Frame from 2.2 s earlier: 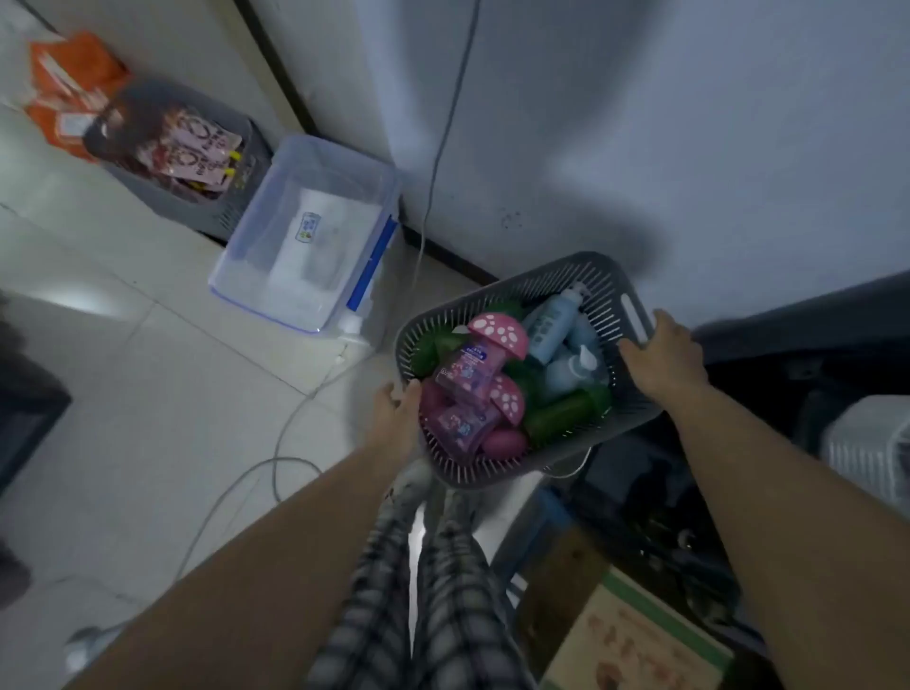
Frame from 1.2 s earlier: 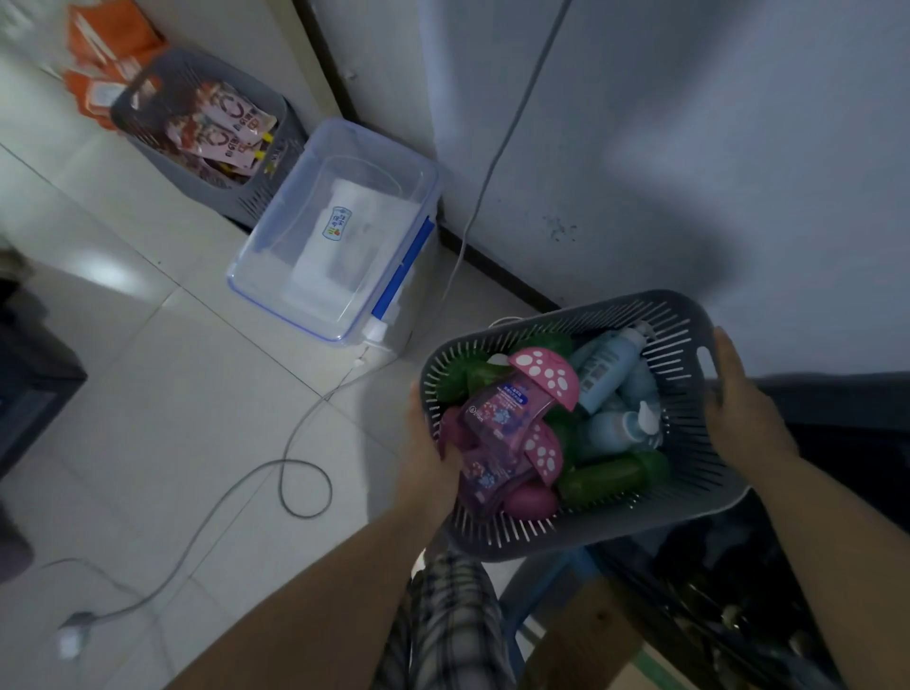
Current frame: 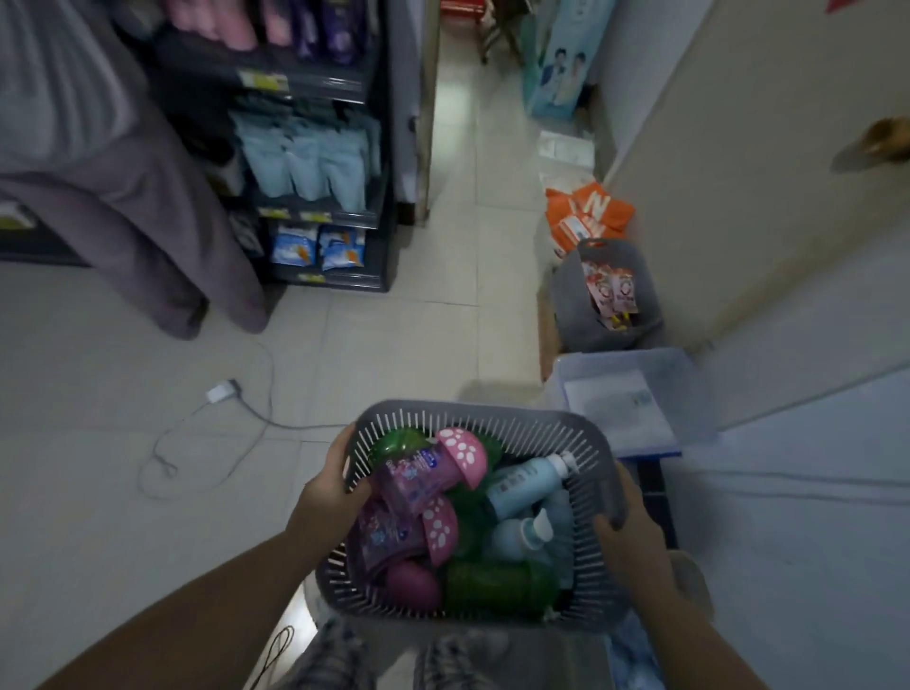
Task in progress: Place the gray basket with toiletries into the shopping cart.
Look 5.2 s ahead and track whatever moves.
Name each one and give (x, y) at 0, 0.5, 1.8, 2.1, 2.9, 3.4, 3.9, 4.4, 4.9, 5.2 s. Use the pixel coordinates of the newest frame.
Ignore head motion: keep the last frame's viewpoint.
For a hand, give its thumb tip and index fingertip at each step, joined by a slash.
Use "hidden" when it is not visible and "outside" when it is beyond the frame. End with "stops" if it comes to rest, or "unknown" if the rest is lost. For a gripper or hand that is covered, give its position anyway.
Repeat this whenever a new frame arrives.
gray basket with toiletries: (473, 515) (164, 466) outside outside outside outside hidden hidden hidden hidden
left hand: (381, 473)/(361, 421) (11, 499)/outside outside outside outside unknown
right hand: (594, 515)/(615, 459) (264, 385)/(268, 342) outside outside outside outside unknown

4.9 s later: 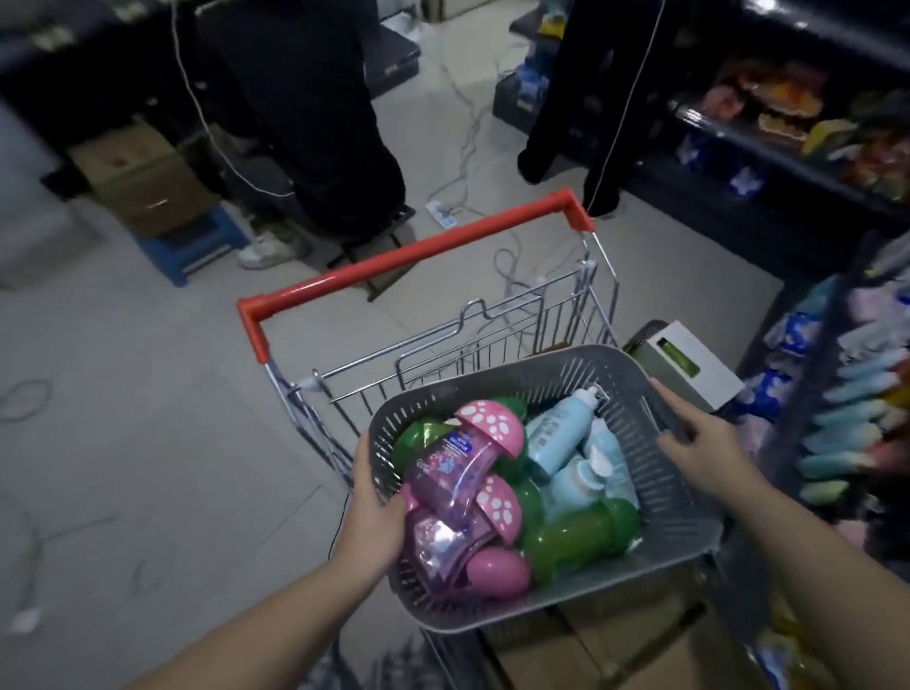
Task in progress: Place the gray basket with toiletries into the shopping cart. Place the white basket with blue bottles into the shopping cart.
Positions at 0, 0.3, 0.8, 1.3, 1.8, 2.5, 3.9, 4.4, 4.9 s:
gray basket with toiletries: (537, 487) (536, 468) (540, 469) (512, 488) (512, 488) hidden hidden hidden hidden
left hand: (433, 477)/(387, 420) (431, 481)/(380, 430) (454, 484)/(387, 426) (298, 424)/(256, 346) outside outside outside outside outside
right hand: (657, 436)/(652, 380) (638, 400)/(628, 345) (618, 413)/(632, 350) (476, 360)/(485, 293) (117, 322)/(89, 238) outside outside outside outside

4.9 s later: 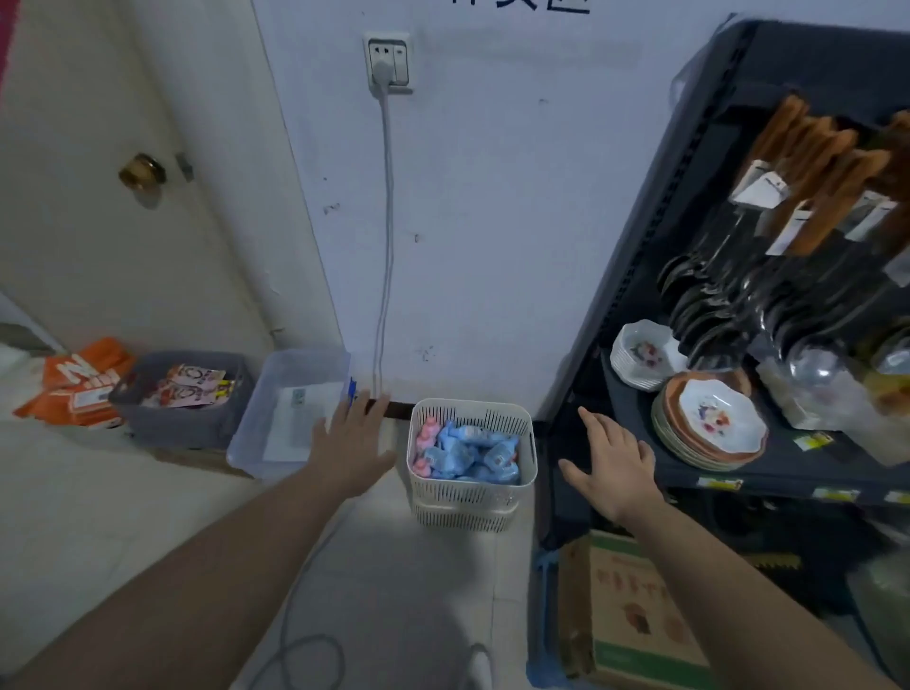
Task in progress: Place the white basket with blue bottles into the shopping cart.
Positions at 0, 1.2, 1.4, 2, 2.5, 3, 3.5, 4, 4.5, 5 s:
white basket with blue bottles: (471, 454) (471, 454) (471, 454) (478, 465) (474, 467) (457, 425) (401, 441) (332, 544) outside outside
left hand: (397, 447)/(382, 388) (411, 427)/(408, 403) (424, 438)/(417, 414) (428, 426)/(412, 406) (414, 421)/(405, 401) (379, 390)/(363, 368) (307, 435)/(282, 420) (222, 616)/(152, 645) outside unknown
right hand: (563, 456)/(586, 405) (521, 414)/(538, 395) (524, 437)/(533, 422) (515, 443)/(532, 418) (525, 438)/(532, 409) (506, 376)/(506, 346) (459, 374)/(442, 343) (368, 440)/(329, 417) outside outside

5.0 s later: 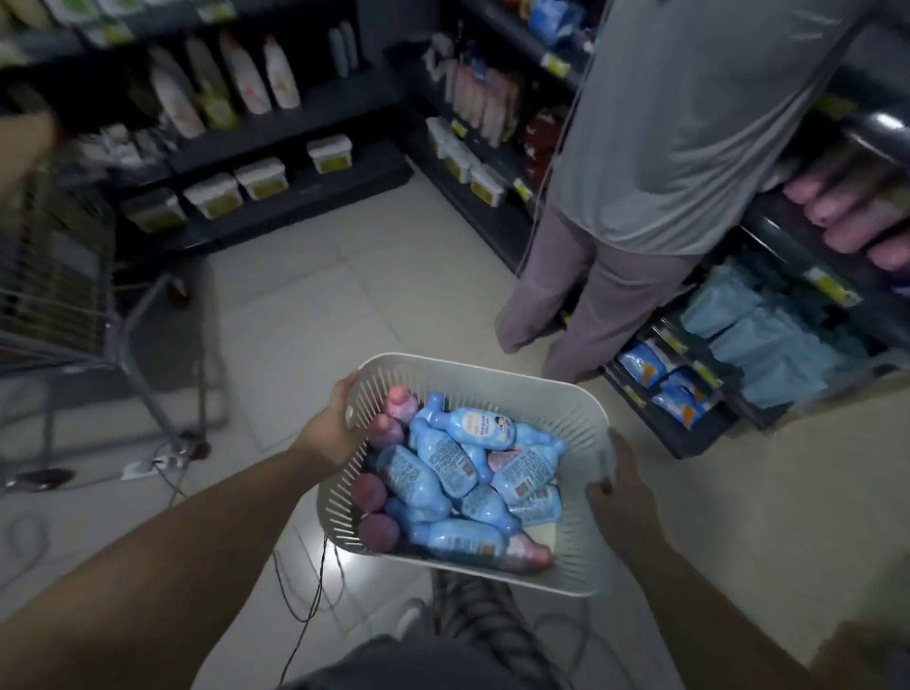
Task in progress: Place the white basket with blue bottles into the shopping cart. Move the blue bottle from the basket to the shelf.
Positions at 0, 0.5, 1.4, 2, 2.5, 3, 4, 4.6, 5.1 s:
white basket with blue bottles: (468, 474) (406, 325) (274, 171) (206, 114) (73, 8) outside outside outside outside
left hand: (376, 415)/(357, 374) (306, 315)/(275, 282) (194, 130)/(161, 150) (117, 120)/(82, 105) outside outside outside outside outside
right hand: (595, 491)/(612, 434) (507, 297)/(485, 263) (357, 150)/(342, 128) (265, 84)/(241, 65) outside outside outside outside outside

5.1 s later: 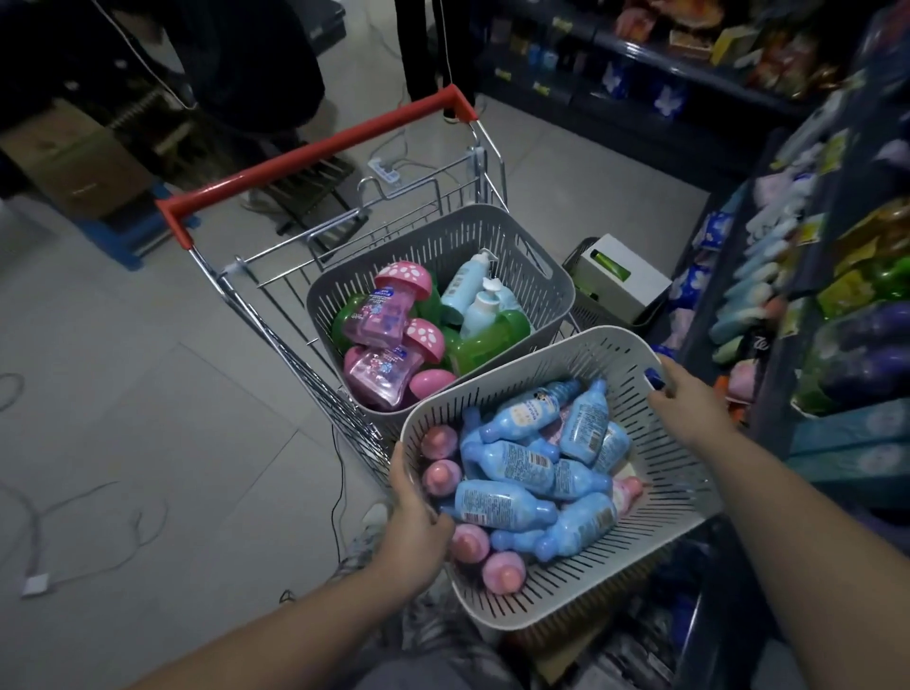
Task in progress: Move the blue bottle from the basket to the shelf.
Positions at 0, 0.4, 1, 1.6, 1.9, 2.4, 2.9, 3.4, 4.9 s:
blue baby wash bottle: (516, 464) (516, 464) (516, 464) (510, 453) (518, 410) (514, 407) (574, 412) (607, 524) hidden
blue baby wash bottle: (500, 505) (500, 505) (500, 505) (500, 505) (531, 472) (555, 479) (583, 493) (626, 636) hidden
left hand: (443, 518)/(407, 429) (449, 453)/(418, 387) (479, 478)/(485, 461) (508, 478)/(527, 440) (530, 420)/(533, 397) (538, 410)/(539, 392) (603, 411)/(616, 406) (677, 536)/(676, 546) unknown
right hand: (651, 394)/(644, 367) (615, 452)/(636, 417) (540, 533)/(549, 498) (541, 417)/(539, 463) (508, 491)/(534, 454) (533, 470)/(568, 470) (610, 469)/(648, 468) (683, 624)/(699, 615) unknown

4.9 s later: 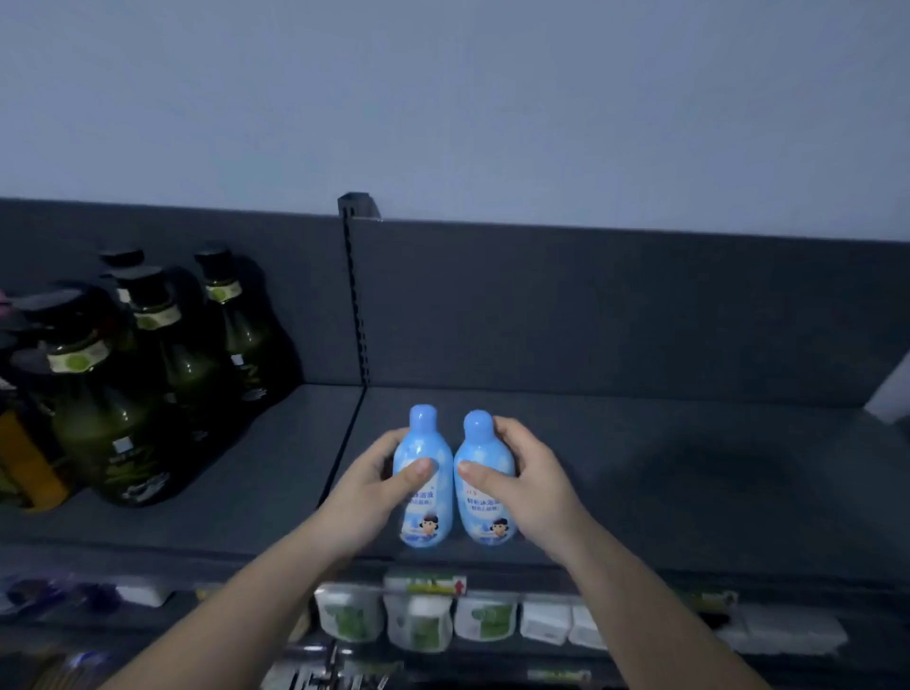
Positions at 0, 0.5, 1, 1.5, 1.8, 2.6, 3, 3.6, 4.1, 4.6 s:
blue baby wash bottle: (424, 481) (402, 395) (411, 369) (410, 363) (407, 358) (408, 364) (408, 364) (408, 364) hidden hidden
blue baby wash bottle: (485, 482) (448, 401) (454, 371) (463, 364) (463, 363) (466, 367) (466, 367) (466, 367) hidden hidden
left hand: (433, 462)/(433, 442) (410, 392)/(409, 368) (417, 370)/(413, 349) (414, 363)/(407, 337) (413, 358)/(401, 333) (378, 440)/(358, 384) (365, 567)/(344, 483) outside outside outside
right hand: (459, 468)/(469, 429) (441, 403)/(448, 369) (448, 372)/(462, 346) (457, 358)/(474, 340) (457, 359)/(475, 345) (460, 433)/(479, 388) (435, 530)/(457, 457) outside/(125, 670) outside outside

